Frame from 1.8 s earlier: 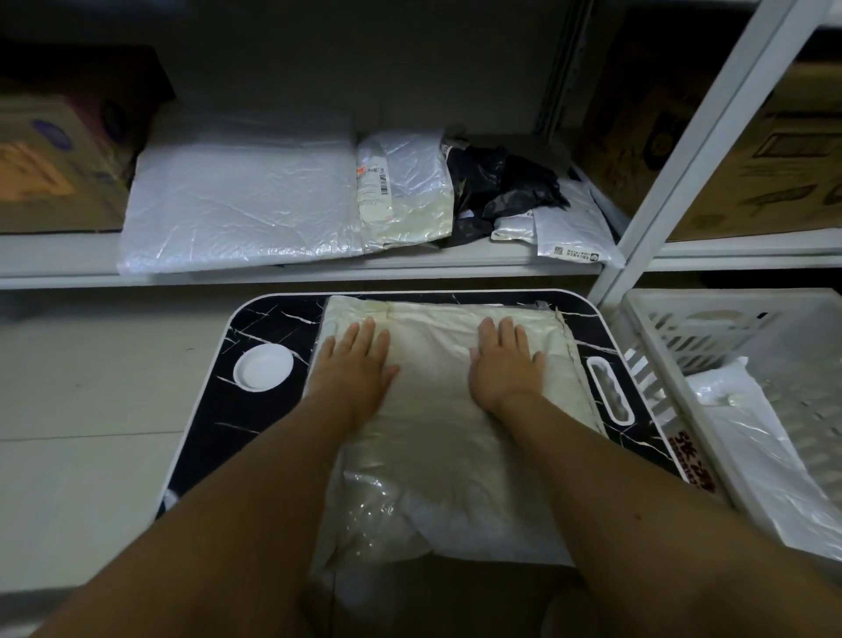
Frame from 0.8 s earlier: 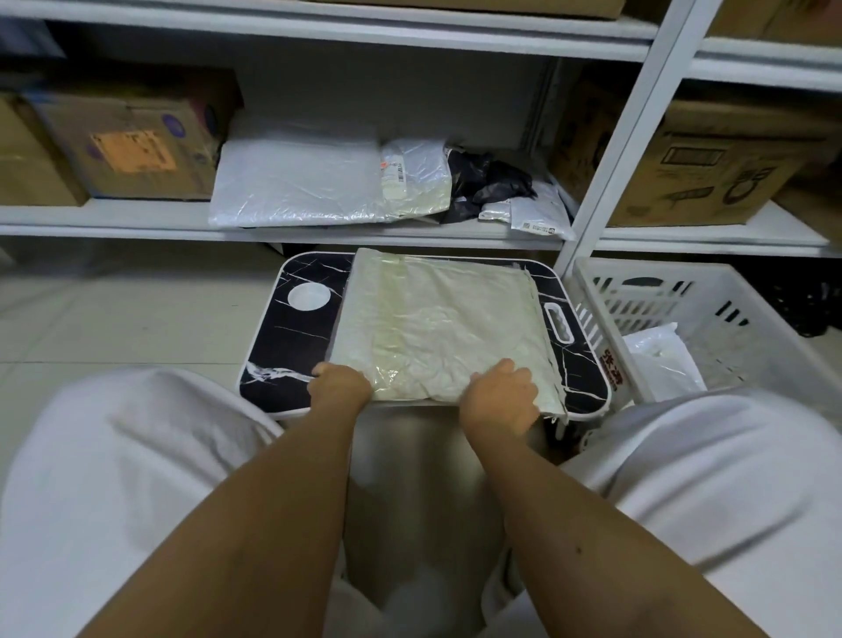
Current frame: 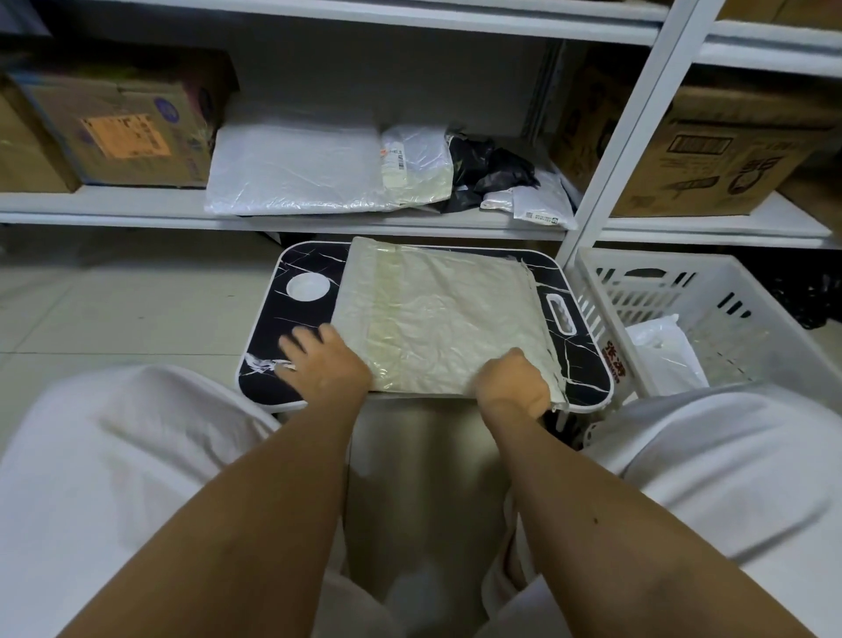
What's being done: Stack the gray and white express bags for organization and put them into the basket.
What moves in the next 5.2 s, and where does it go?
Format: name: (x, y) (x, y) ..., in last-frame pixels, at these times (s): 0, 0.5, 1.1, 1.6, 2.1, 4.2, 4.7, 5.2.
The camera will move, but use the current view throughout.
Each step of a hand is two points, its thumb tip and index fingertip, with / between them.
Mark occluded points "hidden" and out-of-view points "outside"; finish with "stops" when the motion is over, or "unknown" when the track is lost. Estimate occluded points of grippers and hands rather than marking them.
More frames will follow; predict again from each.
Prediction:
stack of off-white express bags: (445, 318) (440, 309) (440, 309) (440, 309) (443, 316) (763, 306) (765, 341) (768, 373)
left hand: (348, 360)/(322, 327) (416, 345)/(406, 319) (432, 299)/(429, 274) (424, 294)/(402, 273) (361, 282)/(321, 298) (679, 236)/(661, 231) unknown
right hand: (504, 364)/(510, 362) (429, 355)/(453, 328) (438, 299)/(448, 277) (440, 301)/(462, 281) (525, 294)/(553, 294) unknown

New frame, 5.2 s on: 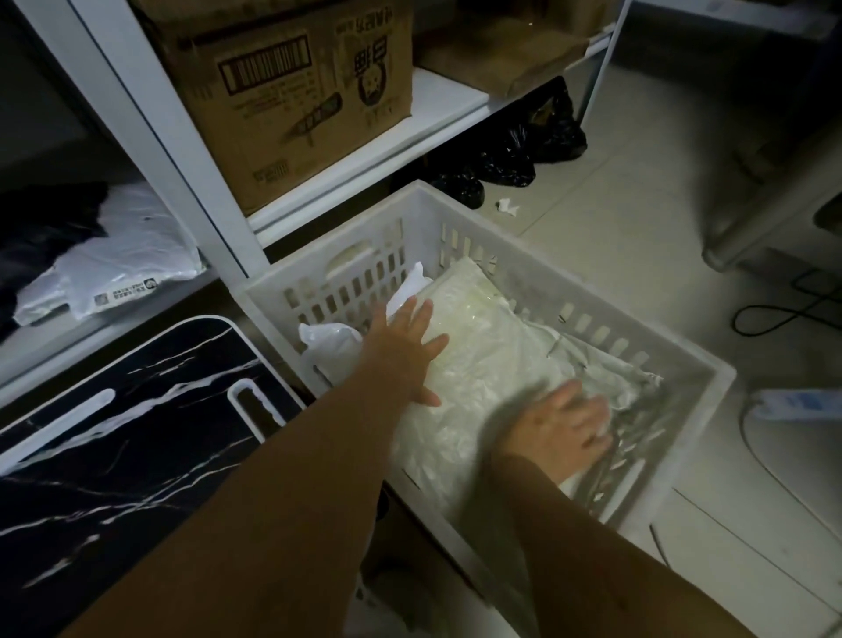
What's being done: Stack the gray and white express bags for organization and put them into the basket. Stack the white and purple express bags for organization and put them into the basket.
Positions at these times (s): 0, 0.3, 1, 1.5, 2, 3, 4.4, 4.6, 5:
stack of off-white express bags: (507, 381) (499, 382) (490, 395) (446, 353) stops
left hand: (442, 397)/(447, 325) (421, 440)/(430, 360) (393, 430)/(425, 383) (406, 405)/(439, 336) (175, 430)/(167, 293) outside outside outside outside
right hand: (537, 414)/(577, 378) (439, 424)/(489, 378) (437, 438)/(495, 386) (452, 407)/(491, 388) (315, 334)/(356, 324) outside outside outside outside

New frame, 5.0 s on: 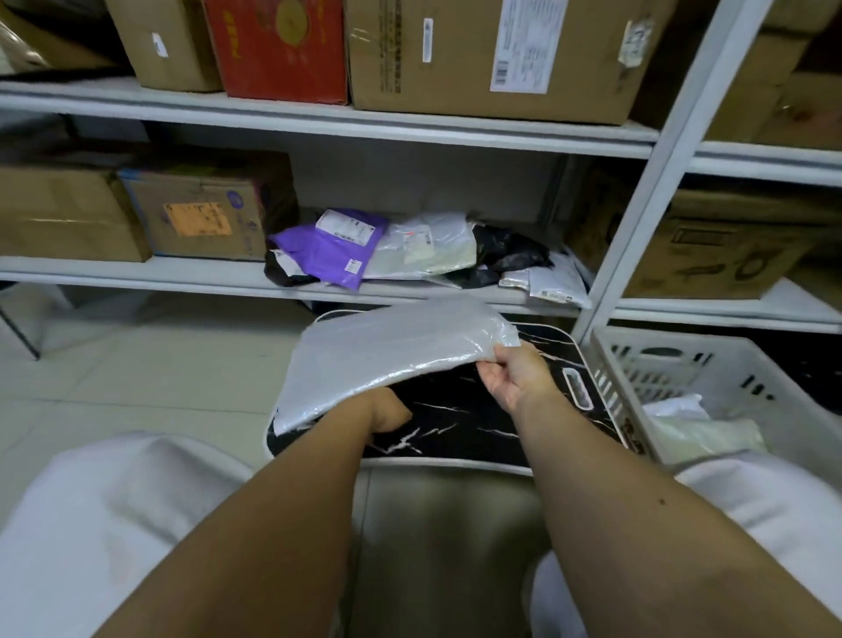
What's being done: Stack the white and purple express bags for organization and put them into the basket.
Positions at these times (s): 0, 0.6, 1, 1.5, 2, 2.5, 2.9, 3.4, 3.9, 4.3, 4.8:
white bubble mailer: (388, 353) (440, 382) (439, 391) stops
left hand: (406, 410)/(396, 422) (414, 421)/(408, 435) (439, 412)/(423, 380) (446, 408)/(423, 381) (446, 375)/(425, 353) (437, 357)/(424, 334) (433, 347)/(406, 325) (418, 344)/(382, 330) (440, 388)/(428, 364) (412, 402)/(389, 375) (447, 461)/(430, 396)
right hand: (488, 353)/(494, 331) (538, 418)/(571, 425) (457, 406)/(464, 380) (448, 411)/(463, 390) (447, 375)/(460, 360) (438, 359)/(449, 338) (439, 350)/(457, 330) (453, 343)/(484, 333) (450, 375)/(463, 360) (485, 398)/(498, 378) (463, 419)/(476, 395)

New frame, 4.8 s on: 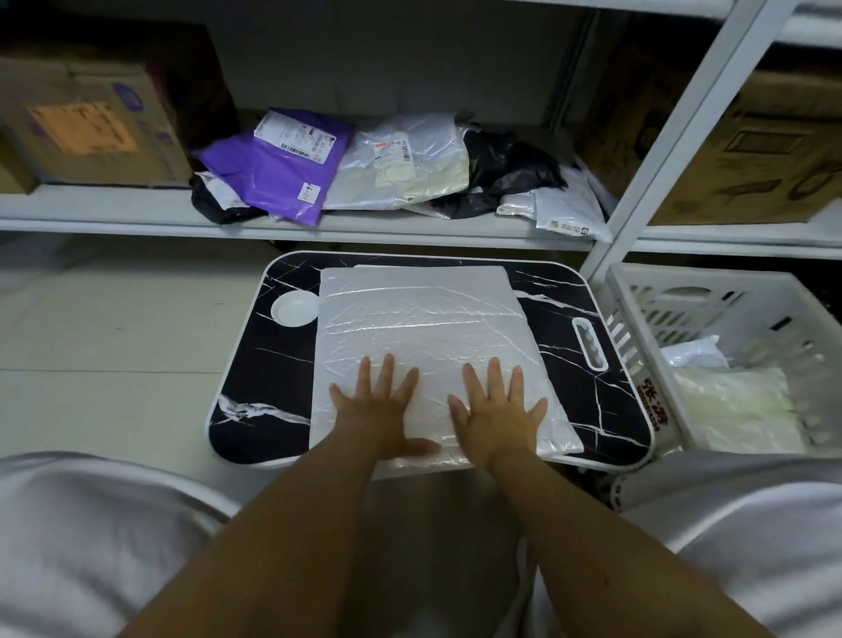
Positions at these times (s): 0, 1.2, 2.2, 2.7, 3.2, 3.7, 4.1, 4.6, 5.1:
translucent white bag with label: (399, 163) (399, 163) (396, 149) (418, 133) (414, 232) (446, 332) (435, 346) (431, 336) (431, 336)
left hand: (436, 445)/(413, 364) (371, 325)/(376, 303) (377, 265)/(367, 246) (381, 282)/(375, 238) (335, 332)/(337, 326) (313, 390)/(307, 388) (360, 359)/(345, 333) (430, 379)/(412, 337) (428, 371)/(405, 341)
right hand: (455, 394)/(470, 360) (435, 300)/(443, 294) (426, 174)/(426, 153) (468, 110)/(475, 112) (505, 287)/(517, 265) (529, 403)/(551, 394) (531, 385)/(546, 377) (438, 382)/(442, 341) (440, 375)/(448, 346)

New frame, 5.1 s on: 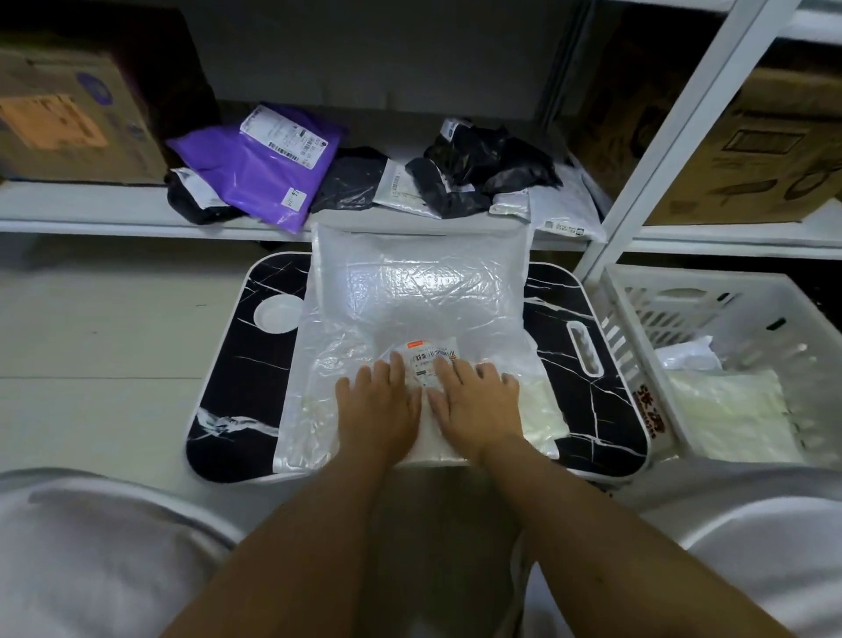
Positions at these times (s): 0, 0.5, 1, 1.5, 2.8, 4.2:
left hand: (418, 381)/(395, 349) (427, 364)/(410, 335) (424, 343)/(395, 304) (419, 310)/(398, 305) (405, 290)/(397, 265) (418, 385)/(396, 346)
right hand: (431, 385)/(439, 353) (429, 361)/(445, 334) (425, 338)/(450, 294) (420, 313)/(440, 305) (404, 288)/(399, 268) (426, 371)/(443, 338)

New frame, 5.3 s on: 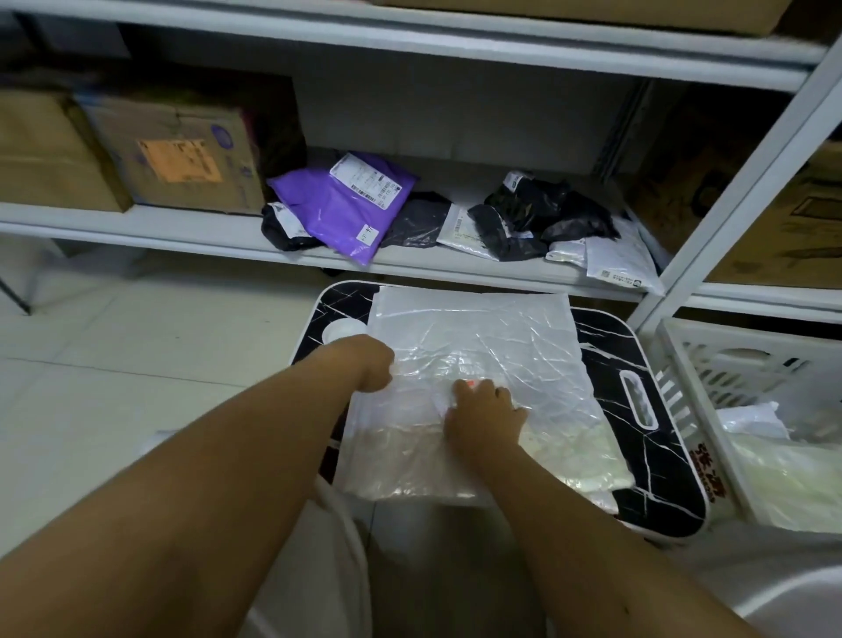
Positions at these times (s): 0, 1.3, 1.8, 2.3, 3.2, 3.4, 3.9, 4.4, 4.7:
purple express bag: (345, 204) (334, 197) (345, 172) (412, 278) (475, 397) (479, 390) stops
left hand: (388, 369)/(382, 360) (342, 294)/(339, 284) (346, 287)/(347, 263) (401, 352)/(407, 326) (477, 389)/(468, 371) (499, 392)/(500, 342) (493, 423)/(488, 381) (467, 406)/(466, 389) (471, 373)/(468, 333)
right hand: (456, 403)/(462, 386) (361, 272)/(360, 246) (398, 226)/(396, 189) (514, 291)/(504, 270) (556, 406)/(569, 396) (500, 382)/(509, 340) (495, 415)/(498, 376) (493, 415)/(501, 404) (476, 373)/(483, 341)

